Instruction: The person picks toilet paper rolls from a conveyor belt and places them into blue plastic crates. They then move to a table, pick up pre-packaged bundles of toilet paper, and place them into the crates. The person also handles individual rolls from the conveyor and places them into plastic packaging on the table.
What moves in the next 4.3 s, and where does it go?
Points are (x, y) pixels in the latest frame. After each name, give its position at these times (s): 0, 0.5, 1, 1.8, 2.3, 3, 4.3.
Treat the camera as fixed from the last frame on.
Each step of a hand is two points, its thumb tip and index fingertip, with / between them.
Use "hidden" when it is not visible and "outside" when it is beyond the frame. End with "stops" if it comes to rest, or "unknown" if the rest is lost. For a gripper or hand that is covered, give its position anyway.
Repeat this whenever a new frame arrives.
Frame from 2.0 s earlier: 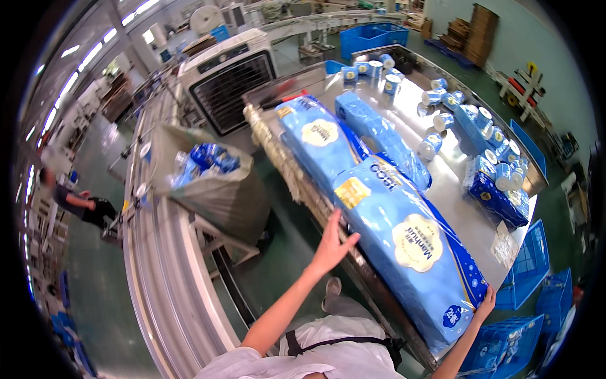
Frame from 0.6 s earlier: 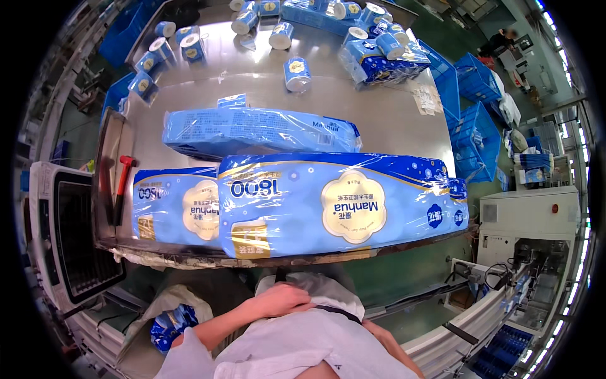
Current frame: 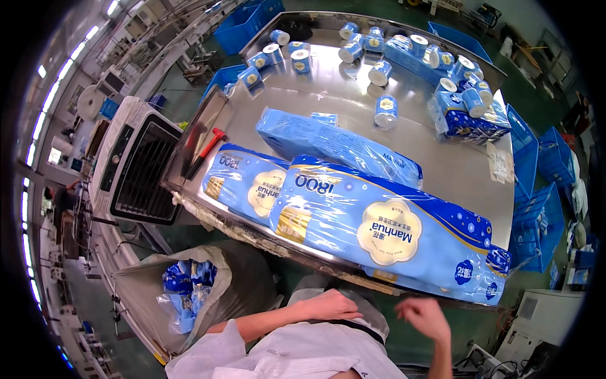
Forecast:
blue Manhua toilet paper pack wrapper: (381, 227) (385, 223) (390, 230) (388, 226) (383, 230) (378, 240) (359, 229)
left hand: (360, 316)/(347, 312) (320, 223)/(315, 213) (322, 206)/(331, 185) (360, 214)/(363, 177) (393, 220)/(407, 194) (359, 195)/(376, 185) (278, 192)/(277, 183)
right hand: (404, 311)/(397, 309) (343, 216)/(331, 206) (493, 276)/(491, 264) (384, 231)/(401, 229) (393, 241)/(406, 237) (398, 270)/(408, 272) (308, 265)/(318, 261)

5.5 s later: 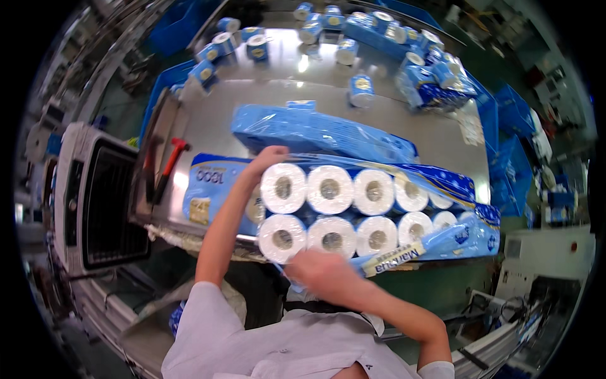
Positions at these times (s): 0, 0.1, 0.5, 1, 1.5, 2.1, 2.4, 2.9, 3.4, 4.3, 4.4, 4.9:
blue-wrapped toilet paper roll: (282, 238) (282, 238) (282, 238) (281, 239) (327, 348) outside outside outside outside outside outside hidden
blue-wrapped toilet paper roll: (331, 239) (331, 239) (332, 240) (323, 236) (366, 270) outside outside outside outside outside outside hidden
blue-wrapped toilet paper roll: (283, 188) (283, 188) (283, 188) (283, 188) hidden hidden hidden hidden (277, 186) (273, 172) (277, 170) (238, 125)
blue-wrapped toilet paper roll: (377, 238) (377, 238) (377, 238) (377, 238) hidden hidden hidden hidden (394, 269) outside outside outside
left hand: (291, 159)/(283, 163) (299, 159)/(288, 162) (275, 225)/(256, 192) (295, 261)/(276, 221) (220, 271)/(191, 215) outside outside outside (299, 219)/(298, 181) (319, 198)/(304, 148) (323, 197)/(309, 156) (196, 136)/(217, 119)
right hand: (293, 279)/(299, 267) (317, 245)/(319, 213) (312, 257)/(310, 216) (316, 261)/(325, 217) (321, 262)/(385, 225) outside outside outside (366, 259)/(402, 233) outside outside outside

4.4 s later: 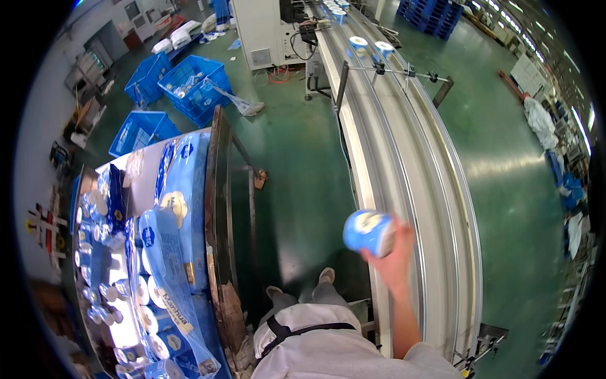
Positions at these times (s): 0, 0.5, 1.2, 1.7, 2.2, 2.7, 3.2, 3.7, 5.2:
blue Manhua toilet paper pack wrapper: (166, 289) (166, 289) (166, 289) (166, 289) (166, 289) (166, 289) (166, 289) (169, 305) (170, 308)
blue-wrapped toilet paper roll: (163, 371) outside (219, 272) (468, 223) (470, 228) (468, 225) (468, 225) hidden hidden
blue-wrapped toilet paper roll: (369, 233) (421, 209) (335, 36) (335, 36) (335, 36) hidden hidden hidden hidden
blue-wrapped toilet paper roll: (166, 345) (166, 345) (164, 344) (166, 357) (209, 285) (328, 258) (456, 222) hidden hidden
blue-wrapped toilet paper roll: (151, 318) (151, 318) (151, 318) (151, 318) (151, 318) (151, 318) (151, 318) (151, 318) (439, 239)
blue-wrapped toilet paper roll: (158, 291) (158, 291) (158, 291) (158, 291) (158, 291) (158, 291) (158, 291) (158, 291) (446, 281)
left hand: (155, 357)/(149, 355) outside (168, 347)/(154, 328) (157, 356)/(137, 363) (202, 300)/(174, 274) (333, 271)/(319, 225) (338, 270)/(338, 240) (175, 318)/(170, 315) (428, 262)/(451, 232)
right hand: (365, 253)/(394, 216) (409, 195)/(419, 182) (233, 270)/(230, 221) (468, 219)/(482, 209) (467, 223)/(482, 212) (437, 184)/(452, 169) (443, 224)/(468, 208) (415, 190)/(426, 170) (433, 286)/(460, 275)

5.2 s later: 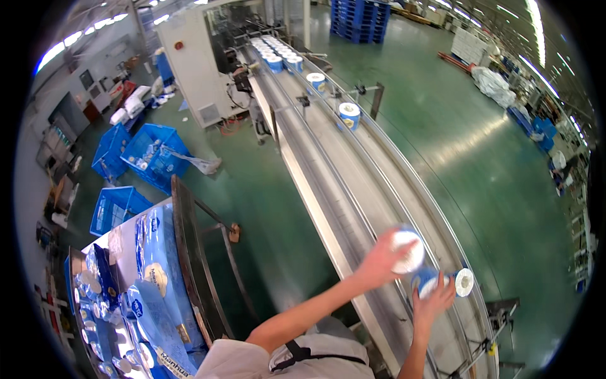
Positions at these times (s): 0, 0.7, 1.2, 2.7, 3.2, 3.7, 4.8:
blue Manhua toilet paper pack wrapper: (151, 332) (151, 332) (151, 332) (151, 332) (151, 332) (151, 332) (131, 323)
blue-wrapped toilet paper roll: (146, 351) (146, 351) (147, 347) (347, 249) (443, 226) (436, 224) hidden
blue-wrapped toilet paper roll: (143, 325) (143, 325) (158, 318) (470, 259) (450, 256) (448, 251) hidden
left hand: (403, 274)/(416, 239) (201, 303)/(193, 296) (163, 345)/(138, 350) (346, 274)/(327, 222) (444, 245)/(454, 227) (417, 239)/(427, 223) (131, 322)/(113, 321)
right hand: (419, 292)/(443, 274) (278, 257)/(276, 236) (176, 325)/(145, 320) (459, 270)/(490, 259) (430, 273)/(451, 260) (436, 219)/(448, 208) (153, 289)/(143, 265)

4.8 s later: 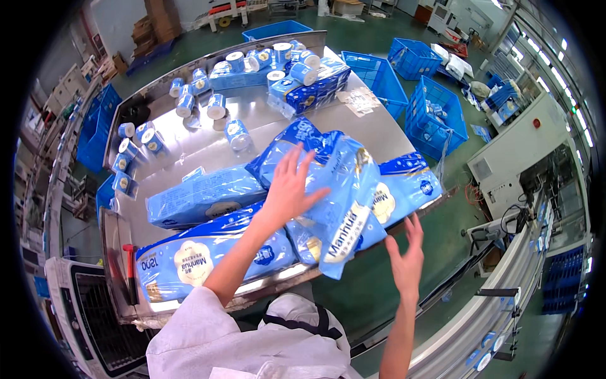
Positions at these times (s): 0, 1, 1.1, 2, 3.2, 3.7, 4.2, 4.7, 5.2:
blue Manhua toilet paper pack wrapper: (327, 194) (286, 230) (286, 230) (286, 230) (286, 232) (283, 211) (288, 244) (296, 238) (293, 237)
blue-wrapped toilet paper roll: hidden (285, 180) (284, 182) (285, 219) (320, 253) outside hidden hidden hidden
blue-wrapped toilet paper roll: hidden (334, 243) (332, 244) (466, 337) hidden hidden hidden hidden hidden
blue-wrapped toilet paper roll: hidden hidden hidden hidden hidden hidden hidden (327, 200) (396, 280)
left hand: (321, 184)/(314, 152) (289, 202)/(278, 175) (289, 200)/(278, 174) (276, 228)/(271, 193) (284, 231)/(293, 220) (283, 215)/(284, 200) (293, 231)/(291, 212) (306, 237)/(304, 217) (295, 232)/(297, 213)
right hand: (391, 237)/(412, 215) (325, 266)/(327, 226) (326, 267)/(327, 228) (450, 345)/(478, 348) (300, 267)/(319, 241) outside (441, 328)/(448, 322) (320, 217)/(324, 186) (387, 301)/(410, 267)

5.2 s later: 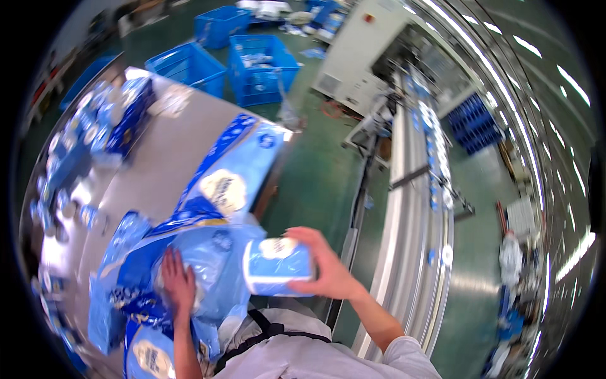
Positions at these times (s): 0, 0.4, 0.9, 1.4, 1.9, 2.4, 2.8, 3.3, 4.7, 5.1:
blue Manhua toilet paper pack wrapper: (189, 275) (179, 267) (193, 268) (193, 268) (193, 268) (198, 270) (177, 323) outside outside outside
blue-wrapped toilet paper roll: (279, 267) (377, 264) (338, 289) (340, 303) (272, 330) hidden hidden hidden hidden hidden
left hand: (187, 269)/(175, 252) (173, 253)/(166, 242) (323, 313)/(325, 262) (344, 332)/(319, 278) (254, 343)/(242, 310) unknown
right hand: (293, 284)/(289, 239) (392, 268)/(379, 260) (340, 309)/(345, 252) (349, 332)/(349, 269) (300, 313)/(284, 264) (229, 294)/(198, 280) (206, 337)/(201, 338) (236, 352)/(207, 372) (161, 362)/(145, 356) (166, 369)/(148, 365)

